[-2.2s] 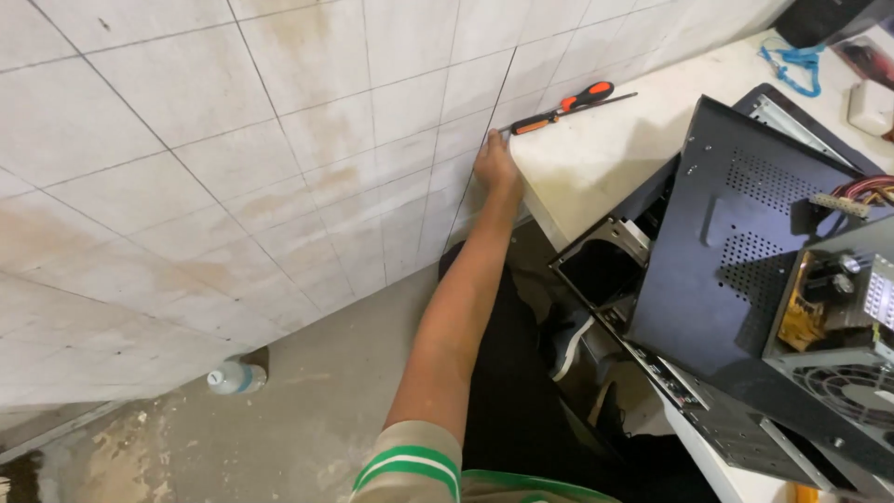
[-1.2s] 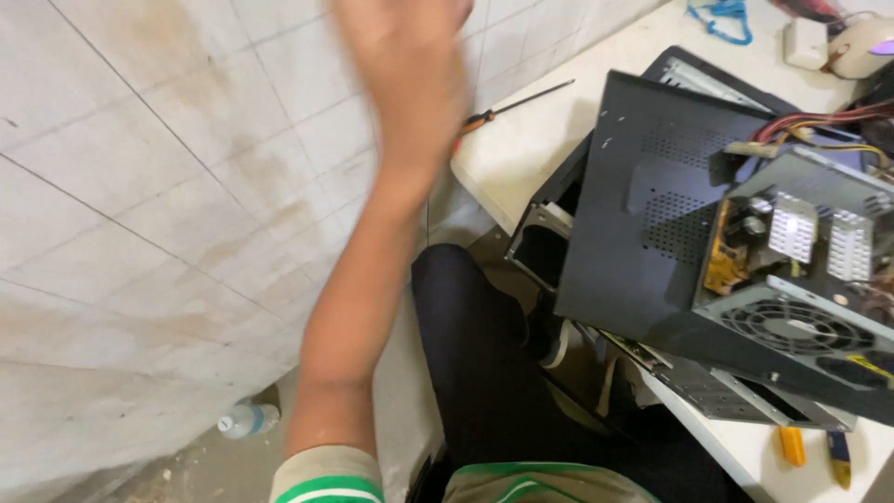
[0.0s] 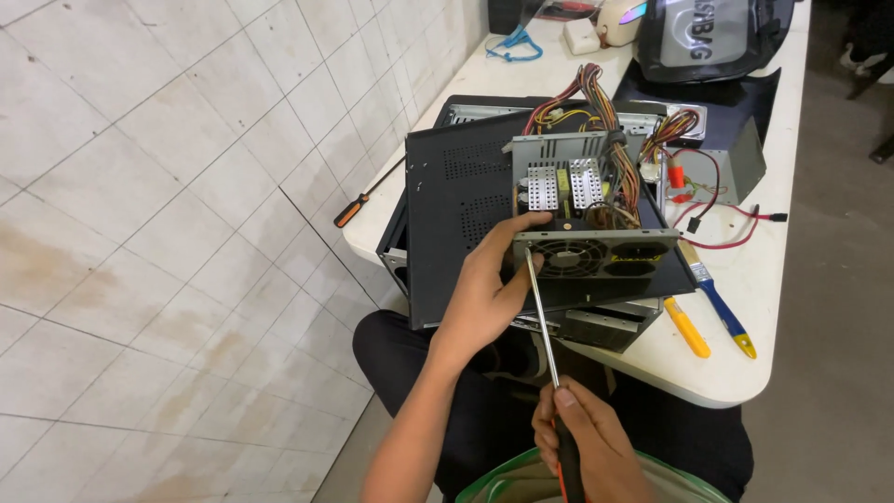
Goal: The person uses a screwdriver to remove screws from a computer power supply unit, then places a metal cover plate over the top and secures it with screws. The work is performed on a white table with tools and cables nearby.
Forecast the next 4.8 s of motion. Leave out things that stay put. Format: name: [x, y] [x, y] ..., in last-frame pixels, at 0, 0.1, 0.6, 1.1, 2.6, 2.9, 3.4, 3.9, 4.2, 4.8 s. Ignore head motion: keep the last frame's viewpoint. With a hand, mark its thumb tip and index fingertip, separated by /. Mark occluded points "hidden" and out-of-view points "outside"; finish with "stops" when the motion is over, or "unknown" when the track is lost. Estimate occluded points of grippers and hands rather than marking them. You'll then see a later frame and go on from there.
large screwdriver with orange and black handle: [556, 384] [559, 383] [547, 381] [559, 379] [580, 410] [607, 414] [585, 403] [579, 393] [583, 393] [552, 403]
left hand: [535, 264]/[546, 218] [539, 264]/[551, 219] [537, 263]/[550, 220] [538, 263]/[552, 219] [547, 268]/[545, 219] [555, 268]/[547, 229] stops
right hand: [558, 388]/[540, 412] [560, 388]/[541, 412] [554, 389]/[533, 401] [572, 390]/[550, 388] [579, 426]/[550, 420] [600, 440]/[582, 429] [591, 436]/[568, 400] [584, 426]/[561, 393] [588, 422]/[566, 393] [567, 427]/[522, 428]

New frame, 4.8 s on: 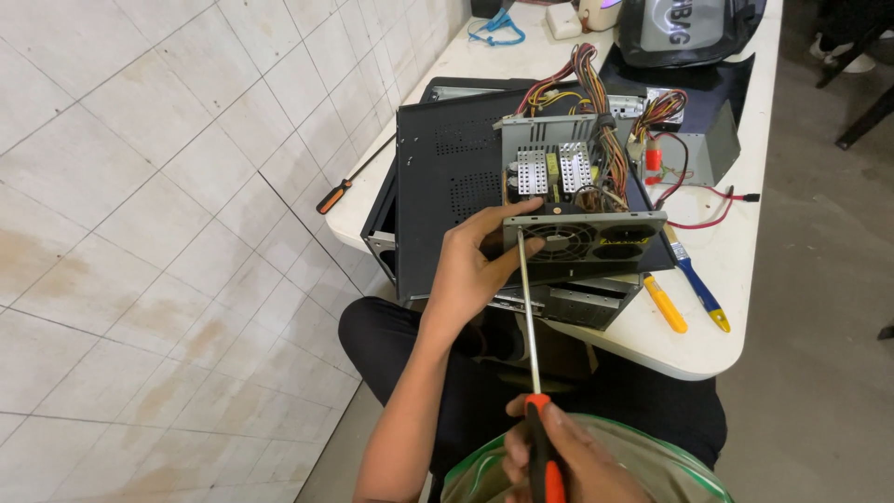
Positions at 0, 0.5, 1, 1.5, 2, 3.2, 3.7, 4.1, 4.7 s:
large screwdriver with orange and black handle: [536, 380] [546, 378] [557, 377] [561, 381] [552, 376] [563, 379] [556, 380] stops
right hand: [552, 403]/[507, 407] [572, 399]/[531, 420] [594, 415]/[551, 425] [584, 402]/[546, 432] [583, 403]/[535, 396] [595, 410]/[539, 407] [580, 405]/[531, 412] [583, 404]/[541, 419] [582, 394]/[522, 416]

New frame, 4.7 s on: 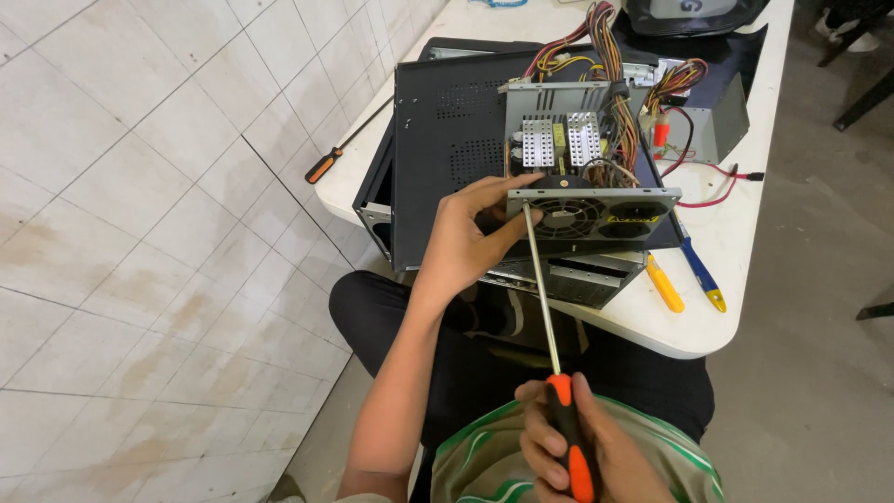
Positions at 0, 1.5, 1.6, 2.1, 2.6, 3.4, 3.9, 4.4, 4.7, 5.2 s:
large screwdriver with orange and black handle: [555, 361] [582, 354] [577, 352] [573, 351] [566, 348] [576, 342] [578, 351] [585, 353] [607, 350] [589, 349]
left hand: [534, 222]/[541, 175] [537, 218]/[544, 182] [536, 219]/[544, 170] [537, 216]/[544, 173] [536, 216]/[542, 171] [537, 213]/[543, 169] [554, 219]/[540, 176] stops
right hand: [582, 372]/[520, 394] [618, 381]/[559, 363] [610, 394]/[555, 375] [604, 365]/[557, 398] [574, 392]/[548, 376] [604, 371]/[558, 371] [591, 394]/[557, 368] [595, 421]/[587, 343] [621, 416]/[608, 333] [621, 402]/[583, 324]

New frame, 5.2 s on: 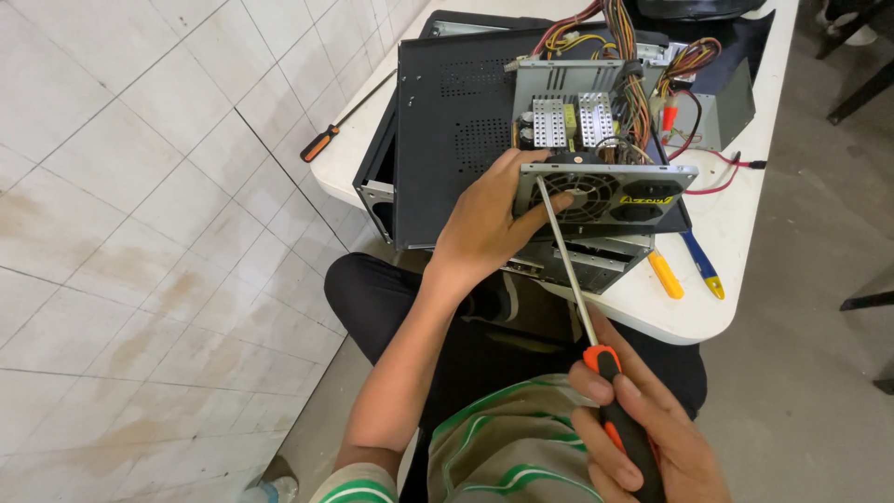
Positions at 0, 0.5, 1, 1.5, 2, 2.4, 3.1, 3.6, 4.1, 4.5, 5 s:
large screwdriver with orange and black handle: [592, 335] [592, 338] [610, 338] [606, 338] [612, 341] [614, 333] [602, 335] [592, 332] [606, 395] [708, 304] [597, 225]
right hand: [625, 389]/[587, 311] [604, 397]/[588, 324] [614, 399]/[603, 310] [622, 396]/[604, 318] [622, 404]/[606, 315] [632, 389]/[609, 313] [615, 377]/[595, 315] [609, 365]/[578, 306] [624, 425]/[588, 390] [669, 296]/[663, 290] [574, 230]/[580, 232]

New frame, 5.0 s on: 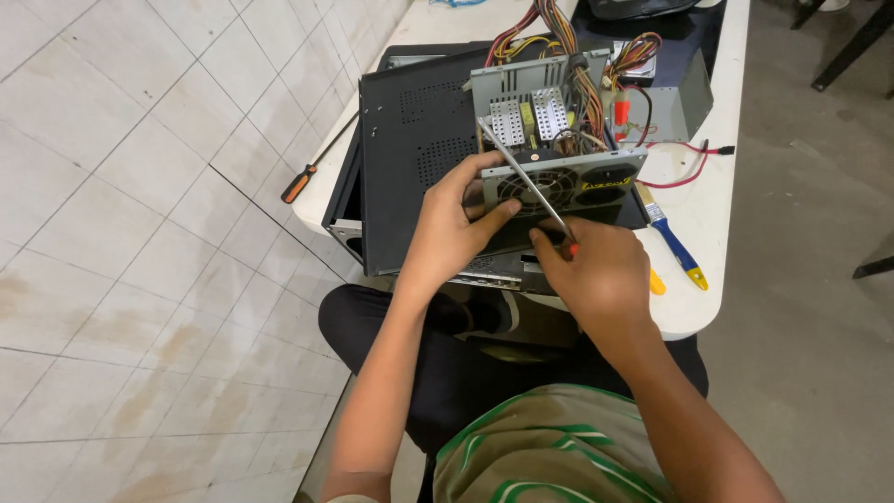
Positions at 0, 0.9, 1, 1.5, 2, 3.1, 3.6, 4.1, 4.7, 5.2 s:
large screwdriver with orange and black handle: [562, 228] [555, 222] [558, 226] [561, 229] [550, 220] [629, 221] [620, 219] [621, 220] [647, 213] [604, 245]
right hand: [540, 235]/[547, 236] [539, 236]/[543, 235] [543, 237]/[542, 234] [550, 241]/[549, 233] [539, 234]/[551, 233] [577, 230]/[585, 219] [576, 226]/[577, 215] [574, 221]/[580, 218] [577, 224]/[604, 223] [570, 226]/[580, 224]

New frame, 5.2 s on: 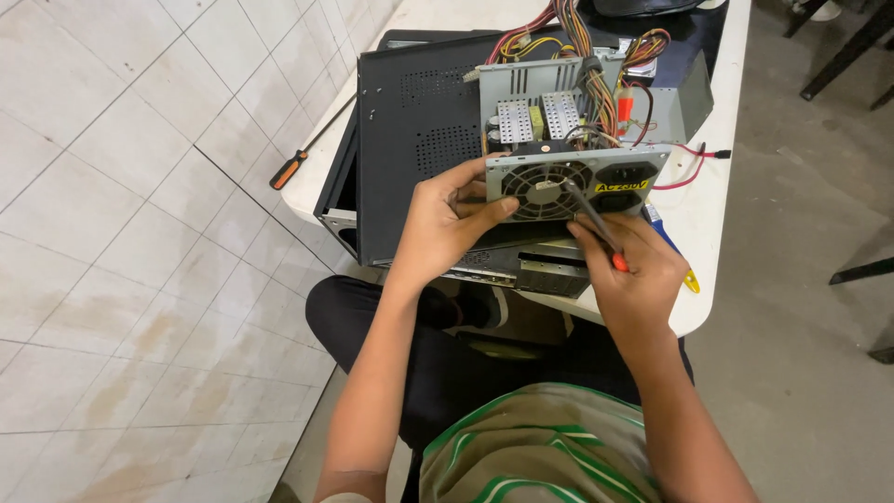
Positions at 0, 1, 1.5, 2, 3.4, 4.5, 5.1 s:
large screwdriver with orange and black handle: [608, 242] [602, 242] [609, 242] [622, 251] [611, 352] [588, 341] [591, 352]
left hand: [515, 204]/[507, 158] [514, 206]/[505, 156] [513, 207]/[507, 158] [517, 209]/[510, 158] [507, 210]/[504, 161] [511, 213]/[509, 163] [540, 228]/[529, 155]
right hand: [574, 222]/[584, 220] [580, 224]/[587, 223] [584, 220]/[589, 220] [586, 213]/[593, 223] [608, 361]/[583, 359] [584, 348]/[570, 353] [603, 348]/[569, 343]

